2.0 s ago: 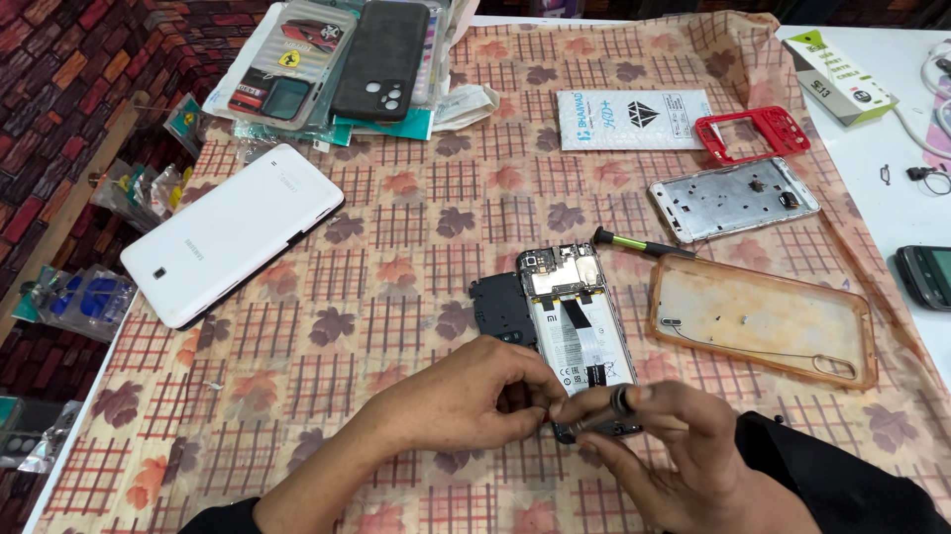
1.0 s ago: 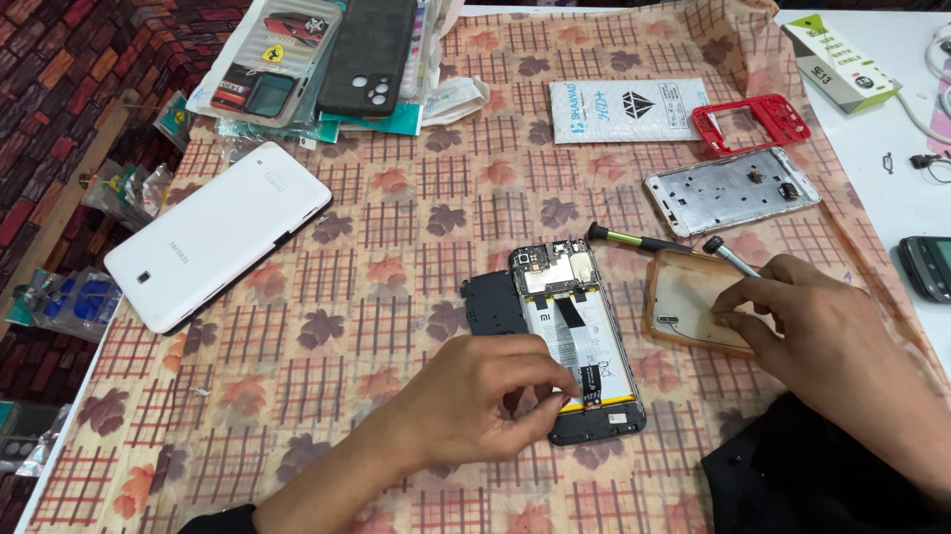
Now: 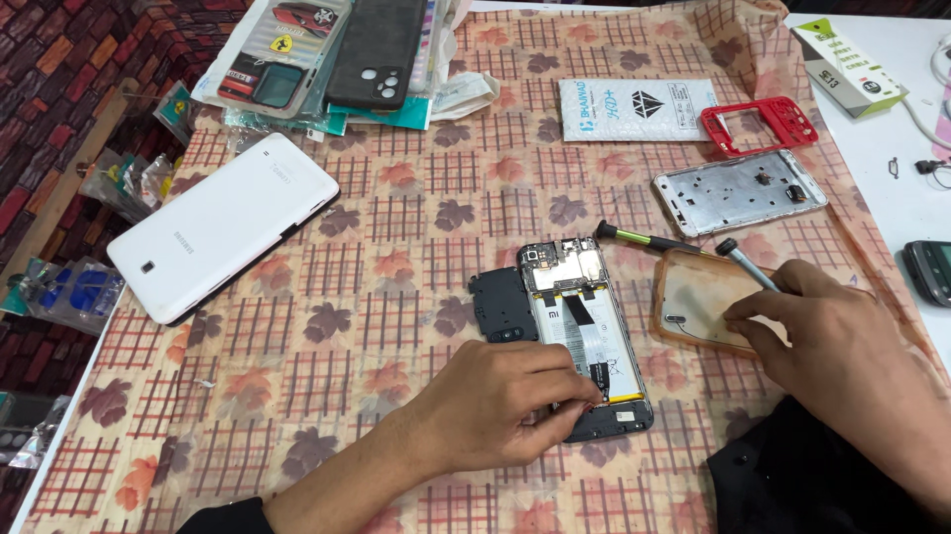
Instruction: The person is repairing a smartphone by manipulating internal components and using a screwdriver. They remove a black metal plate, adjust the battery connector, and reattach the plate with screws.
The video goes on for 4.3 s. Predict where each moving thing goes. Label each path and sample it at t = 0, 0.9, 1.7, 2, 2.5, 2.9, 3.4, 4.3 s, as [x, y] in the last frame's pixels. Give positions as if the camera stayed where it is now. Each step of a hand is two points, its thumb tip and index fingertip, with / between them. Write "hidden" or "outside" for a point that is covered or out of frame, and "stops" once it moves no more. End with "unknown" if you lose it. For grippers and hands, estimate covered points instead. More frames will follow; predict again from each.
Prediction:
silver precision screwdriver: [753, 270] [641, 379] [715, 373] [708, 424] [720, 427] [728, 434] [724, 435] [690, 382]
left hand: [580, 410]/[585, 405] [606, 429]/[607, 416] [603, 447]/[601, 432] [604, 455]/[606, 436] [602, 461]/[602, 443] [596, 470]/[604, 443] [597, 465]/[603, 445] [648, 443]/[639, 427]
right hand: [736, 331]/[737, 313] [648, 443]/[625, 401] [695, 420]/[776, 338] [659, 466]/[758, 396] [672, 441]/[796, 409] [668, 467]/[779, 429] [798, 433]/[669, 408] [685, 422]/[722, 340]

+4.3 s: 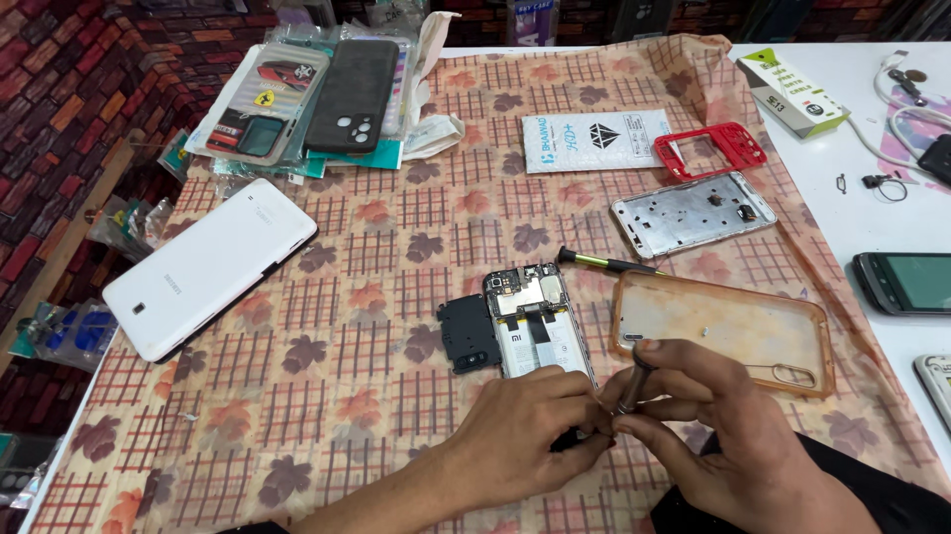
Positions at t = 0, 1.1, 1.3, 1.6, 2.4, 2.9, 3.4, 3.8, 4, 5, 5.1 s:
opened smartphone with exposed battery: [544, 359] [544, 359] [544, 359] [544, 359] [527, 404] [477, 461] [469, 457] stops
black cover plate: [468, 332] [468, 332] [468, 332] [468, 332] [468, 332] [468, 332] [439, 323] [486, 367] [496, 396] [386, 486] [381, 485]
silver precision screwdriver: [633, 389] [646, 402] [646, 411] [643, 407] [675, 356] [716, 483] hidden hidden hidden hidden hidden
left hand: [602, 451]/[594, 435] [551, 390]/[561, 380] [536, 356]/[549, 341] [540, 363]/[547, 340] [562, 439]/[546, 350] [502, 403]/[511, 386] [461, 344]/[469, 304] [515, 372]/[525, 358] [526, 394]/[542, 386] [484, 474]/[484, 447] [484, 478]/[479, 443]
right hand: [634, 428]/[655, 348] [634, 430]/[685, 361] [648, 438]/[664, 380] [631, 439]/[672, 389] [676, 384]/[691, 326] [681, 433]/[703, 392] [669, 498]/[660, 466] [658, 509]/[639, 482] [652, 512]/[630, 485] [565, 531]/[540, 480] [565, 529]/[542, 476]

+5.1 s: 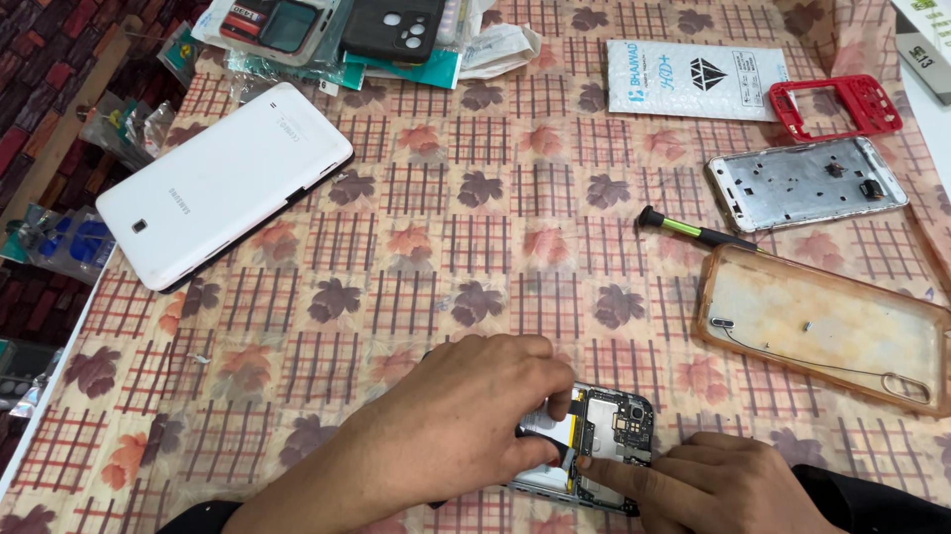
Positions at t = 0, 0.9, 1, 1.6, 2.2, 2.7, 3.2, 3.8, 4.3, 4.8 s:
black cover plate: [461, 482] [463, 489] [462, 488] [471, 483] [461, 487] hidden hidden [467, 493] [549, 466] [603, 474]
left hand: [549, 463]/[544, 422] [547, 439]/[545, 430] [552, 442]/[544, 430] [560, 439]/[551, 430] [561, 442]/[570, 436] [565, 445]/[577, 442] [569, 439]/[574, 448] [565, 447]/[579, 441] [630, 389]/[646, 367] [641, 407]/[660, 379]
right hand: [622, 518]/[601, 460] [621, 515]/[602, 462] [634, 509]/[608, 441] [643, 486]/[610, 437] [622, 499]/[608, 437] [659, 480]/[631, 434] [639, 487]/[614, 441] [641, 504]/[607, 438] [629, 522]/[605, 488] [678, 503]/[698, 492]

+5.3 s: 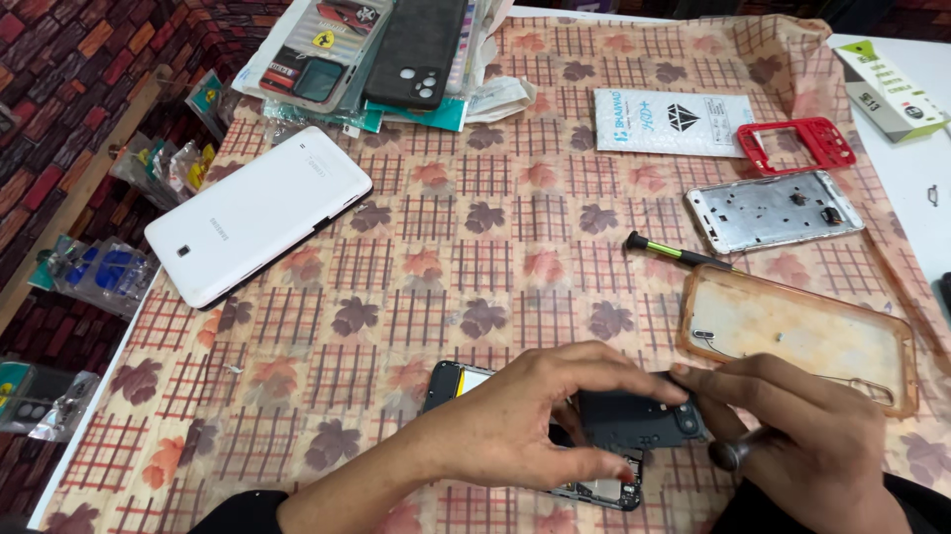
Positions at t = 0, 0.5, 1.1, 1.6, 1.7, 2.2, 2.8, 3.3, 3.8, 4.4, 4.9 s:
black cover plate: [636, 415] [638, 423] [628, 440] [606, 450] stops
silver precision screwdriver: [740, 448] [727, 438] [691, 477] [645, 489] [640, 486] [645, 461] [716, 472] [691, 483] [691, 495] [687, 501] [679, 505]
left hand: [617, 479]/[665, 402] [616, 456]/[646, 351] [620, 450]/[604, 384] [607, 385]/[586, 376] [604, 385]/[587, 375] [597, 451]/[598, 386] [581, 466]/[617, 426] [586, 471]/[615, 431] stops
right hand: [712, 410]/[697, 369] [724, 435]/[660, 363] [633, 498]/[649, 386] [610, 497]/[619, 395] [604, 500]/[617, 395] [608, 513]/[618, 398] [693, 460]/[676, 413] [694, 495]/[669, 461] [671, 503]/[653, 476] [657, 512]/[653, 484] [649, 517]/[641, 488]

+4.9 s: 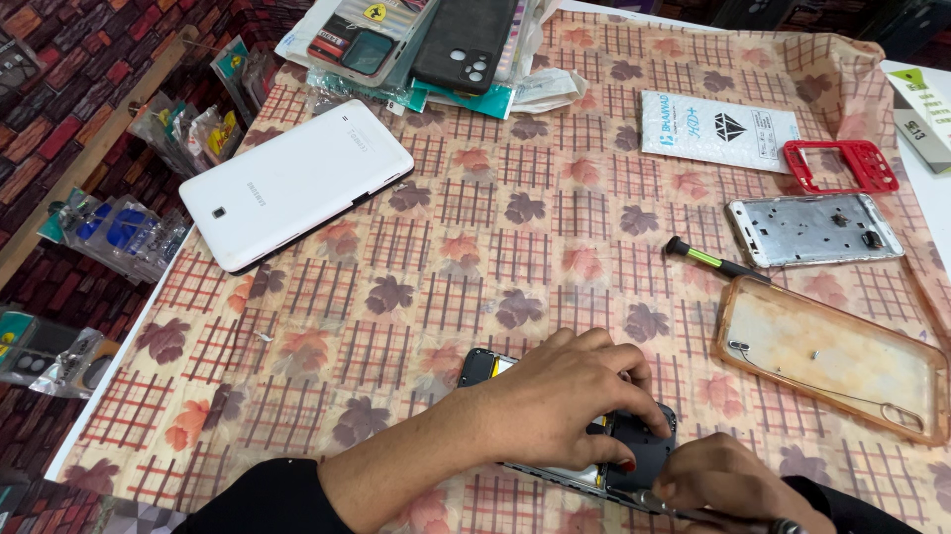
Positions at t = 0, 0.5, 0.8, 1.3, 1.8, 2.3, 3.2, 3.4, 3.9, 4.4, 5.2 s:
silver precision screwdriver: [713, 516] [688, 498] [688, 472] [705, 465] [724, 457] [865, 284] [853, 299] [859, 300] [800, 373] [755, 385] [754, 389]
left hand: [623, 476]/[652, 436] [615, 469]/[656, 433] [616, 471]/[649, 434] [622, 473]/[652, 438] [620, 472]/[651, 434] [640, 462]/[652, 420] [642, 454]/[642, 421] [644, 452]/[641, 419] [647, 444]/[652, 416] stops
right hand: [680, 526]/[675, 496] [727, 505]/[647, 493] [726, 434]/[684, 419] [628, 514]/[620, 486] [675, 515]/[756, 424] [847, 323]/[938, 229] [836, 335]/[912, 240] [838, 333]/[926, 238] [783, 405]/[874, 307] [742, 423]/[816, 329] [742, 423]/[813, 334]

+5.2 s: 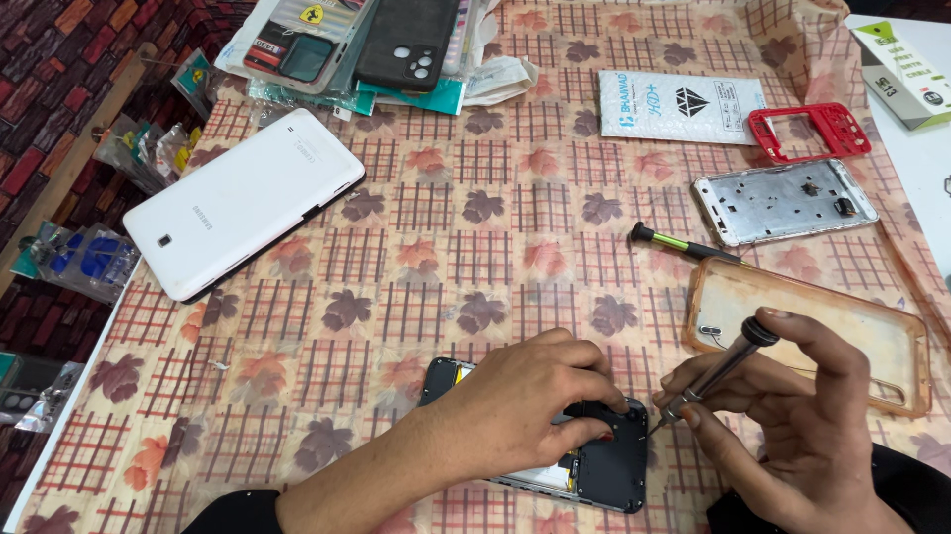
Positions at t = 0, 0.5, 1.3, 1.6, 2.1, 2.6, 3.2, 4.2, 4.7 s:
silver precision screwdriver: [712, 375] [715, 381] [710, 384] [706, 387] [716, 440] [694, 454] [684, 416] [811, 277] [792, 281]
left hand: [605, 444]/[612, 414] [605, 444]/[612, 417] [605, 442]/[613, 415] [604, 441]/[612, 414] [607, 444]/[615, 416] [602, 442]/[611, 415] [600, 442]/[607, 412] [594, 436]/[587, 418] [595, 435]/[590, 417]
right hand: [703, 411]/[765, 315] [702, 417]/[767, 318] [697, 423]/[762, 327] [697, 425]/[758, 331] [716, 449]/[789, 389] [710, 451]/[702, 424] [683, 453]/[711, 390] [803, 298]/[867, 225] [781, 305]/[863, 238]

